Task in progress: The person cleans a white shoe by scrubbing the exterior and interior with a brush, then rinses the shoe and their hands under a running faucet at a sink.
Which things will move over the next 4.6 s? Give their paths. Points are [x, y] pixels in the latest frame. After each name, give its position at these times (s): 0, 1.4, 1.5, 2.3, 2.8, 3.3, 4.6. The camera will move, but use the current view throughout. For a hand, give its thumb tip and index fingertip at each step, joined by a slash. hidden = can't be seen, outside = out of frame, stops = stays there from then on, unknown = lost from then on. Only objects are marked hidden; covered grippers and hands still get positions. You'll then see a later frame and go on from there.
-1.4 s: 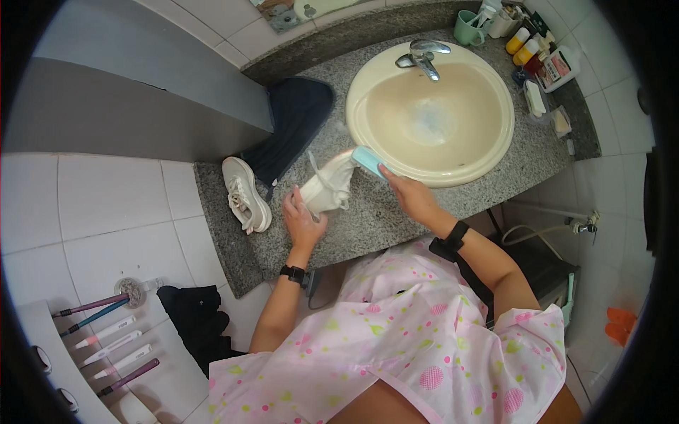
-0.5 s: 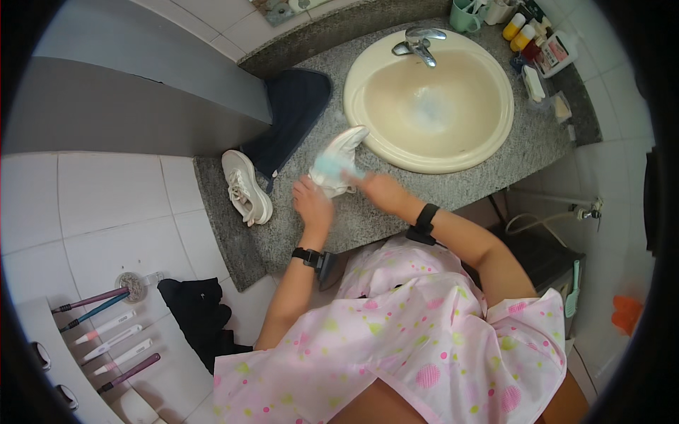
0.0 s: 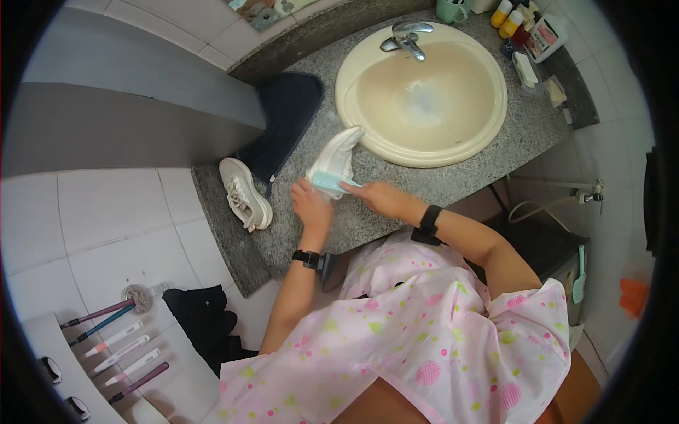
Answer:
white sneaker: [335, 161] [346, 183] [344, 184] [348, 180] [360, 179] [363, 170] [354, 170]
light blue scrub brush: [337, 185] [433, 147] [441, 145] [419, 155] [371, 208] [370, 204] [344, 208]
left hand: [317, 196]/[305, 183] [330, 209]/[323, 190] [334, 206]/[324, 188] [315, 197]/[309, 193] [344, 213]/[340, 210] [370, 215]/[344, 193] [359, 215]/[332, 196]
right hand: [371, 190]/[348, 173] [445, 154]/[437, 157] [451, 154]/[442, 167] [431, 168]/[423, 180] [392, 212]/[383, 205] [391, 211]/[385, 209] [338, 195]/[354, 207]

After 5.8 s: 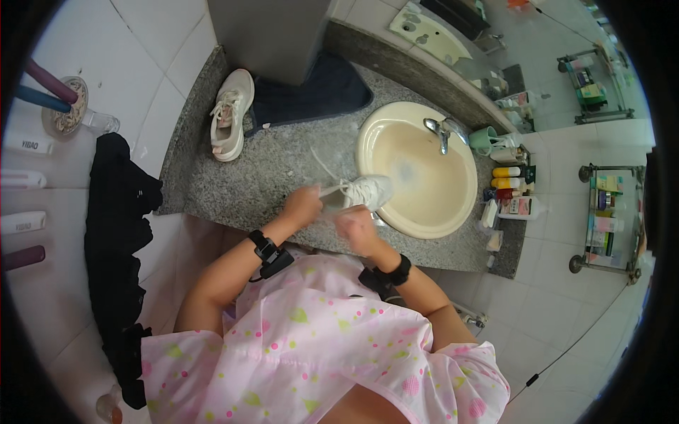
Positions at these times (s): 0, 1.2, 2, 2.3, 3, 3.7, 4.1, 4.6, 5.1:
white sneaker: [358, 194] [362, 188] [365, 190] [369, 187] [371, 189] [355, 195] [343, 197] [328, 206] [328, 202]
light blue scrub brush: [337, 212] [342, 210] [342, 215] [347, 207] [348, 211] [373, 214] [374, 225] [369, 209] [363, 211]
left hand: [313, 201]/[318, 191] [322, 197]/[320, 191] [323, 196]/[322, 182] [328, 195]/[327, 189] [328, 193]/[326, 186] [328, 226]/[321, 234] [335, 215]/[343, 204] [313, 214]/[327, 179] [321, 208]/[330, 177]
right hand: [340, 222]/[348, 235] [348, 232]/[355, 239] [353, 238]/[361, 244] [357, 222]/[362, 230] [355, 234]/[363, 239] [407, 195]/[399, 212] [409, 215]/[401, 231] [392, 194]/[386, 221] [372, 202]/[368, 227]

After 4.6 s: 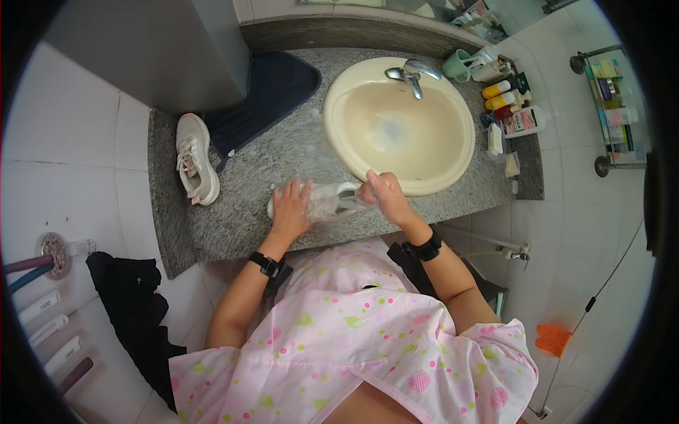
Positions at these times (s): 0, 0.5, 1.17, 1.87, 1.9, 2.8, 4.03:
light blue scrub brush: [351, 197] [345, 203] [345, 201] [347, 203] [347, 200] [355, 205] [340, 211]
left hand: [312, 215]/[309, 178] [317, 206]/[311, 174] [317, 204]/[314, 173] [318, 201]/[314, 170] [319, 202]/[314, 170] [317, 201]/[316, 170] [304, 196]/[325, 177]
right hand: [368, 173]/[375, 201] [349, 191]/[358, 215] [355, 196]/[364, 218] [354, 201]/[365, 222] [354, 199]/[365, 220] [360, 199]/[370, 222] [342, 200]/[358, 224]

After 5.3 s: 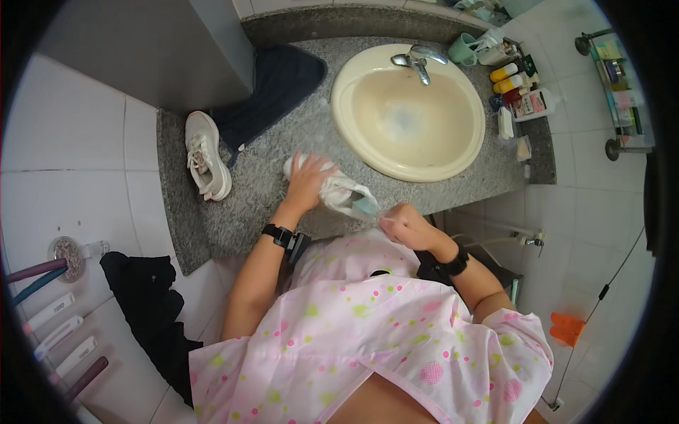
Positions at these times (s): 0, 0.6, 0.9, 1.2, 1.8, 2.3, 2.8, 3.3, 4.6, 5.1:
light blue scrub brush: [369, 210] [362, 200] [363, 202] [370, 211] [369, 210] [373, 206] [376, 205] [373, 190] [368, 188] [364, 187]
left hand: [323, 188]/[337, 167] [326, 189]/[337, 167] [323, 189]/[338, 168] [322, 187]/[338, 166] [325, 187]/[338, 166] [331, 189]/[340, 168] stops
right hand: [382, 223]/[401, 232] [381, 177]/[373, 202] [373, 179]/[369, 199] [387, 222]/[394, 224] [387, 230]/[395, 227] [391, 213]/[403, 215] [393, 212]/[404, 213] [388, 171]/[392, 185] [373, 205]/[385, 214] [385, 166]/[380, 196]

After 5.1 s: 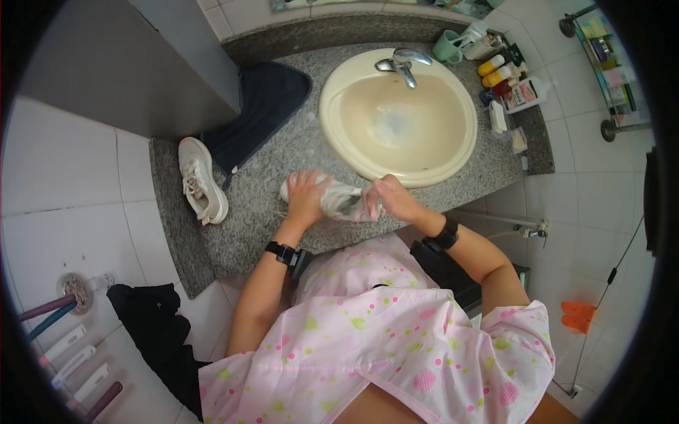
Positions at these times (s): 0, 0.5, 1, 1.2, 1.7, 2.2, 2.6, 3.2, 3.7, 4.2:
white sneaker: [334, 199] [334, 199] [335, 197] [335, 197] [325, 182] [334, 202] [335, 200] stops
light blue scrub brush: [358, 199] [360, 199] [360, 199] [370, 195] [358, 199] [346, 203] [356, 199] [376, 192] [370, 199] [368, 207]
right hand: [376, 177]/[375, 207] [374, 160]/[384, 185] [369, 166]/[378, 192] [381, 149]/[389, 178] [319, 202]/[331, 207] [335, 156]/[354, 181] [355, 158]/[366, 182] [386, 186]/[398, 186] [397, 214]/[397, 210] [387, 213]/[384, 216]

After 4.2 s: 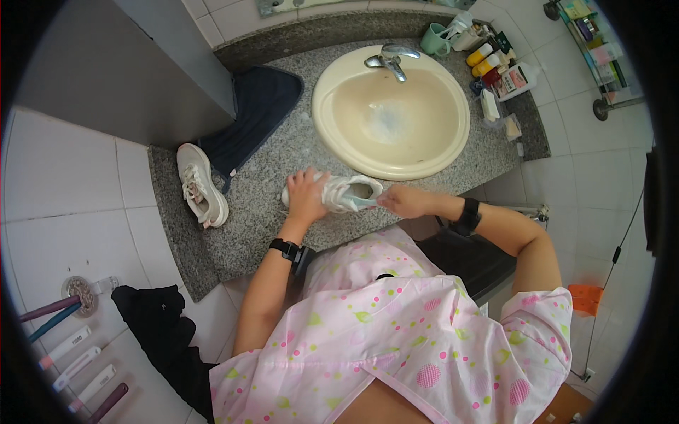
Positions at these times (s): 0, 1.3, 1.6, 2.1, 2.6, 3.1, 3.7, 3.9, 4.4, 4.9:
white sneaker: [334, 194] [343, 193] [328, 194] [337, 135] [411, 88] [385, 100] [384, 92] stops
light blue scrub brush: [366, 201] [462, 153] [472, 157] [484, 140] stops
chrome faucet lever: [400, 51] [400, 51] [400, 51] [400, 51] [400, 51] [395, 58] [387, 68] stops
left hand: [329, 201]/[329, 174] [327, 210]/[316, 200] [295, 212]/[293, 203] [288, 162]/[293, 137] [387, 106]/[394, 93] [378, 121]/[379, 118] [389, 110]/[390, 112] [385, 106]/[390, 110] [385, 99]/[382, 105] [392, 107]/[390, 108]
right hand: [384, 205]/[382, 209] [479, 168]/[471, 169] [490, 172]/[487, 177] [537, 121]/[523, 121] [451, 75]/[440, 76] [406, 69]/[397, 68] [384, 101]/[377, 103] [382, 103]/[377, 105] [394, 88]/[381, 92] [377, 101]/[372, 105]

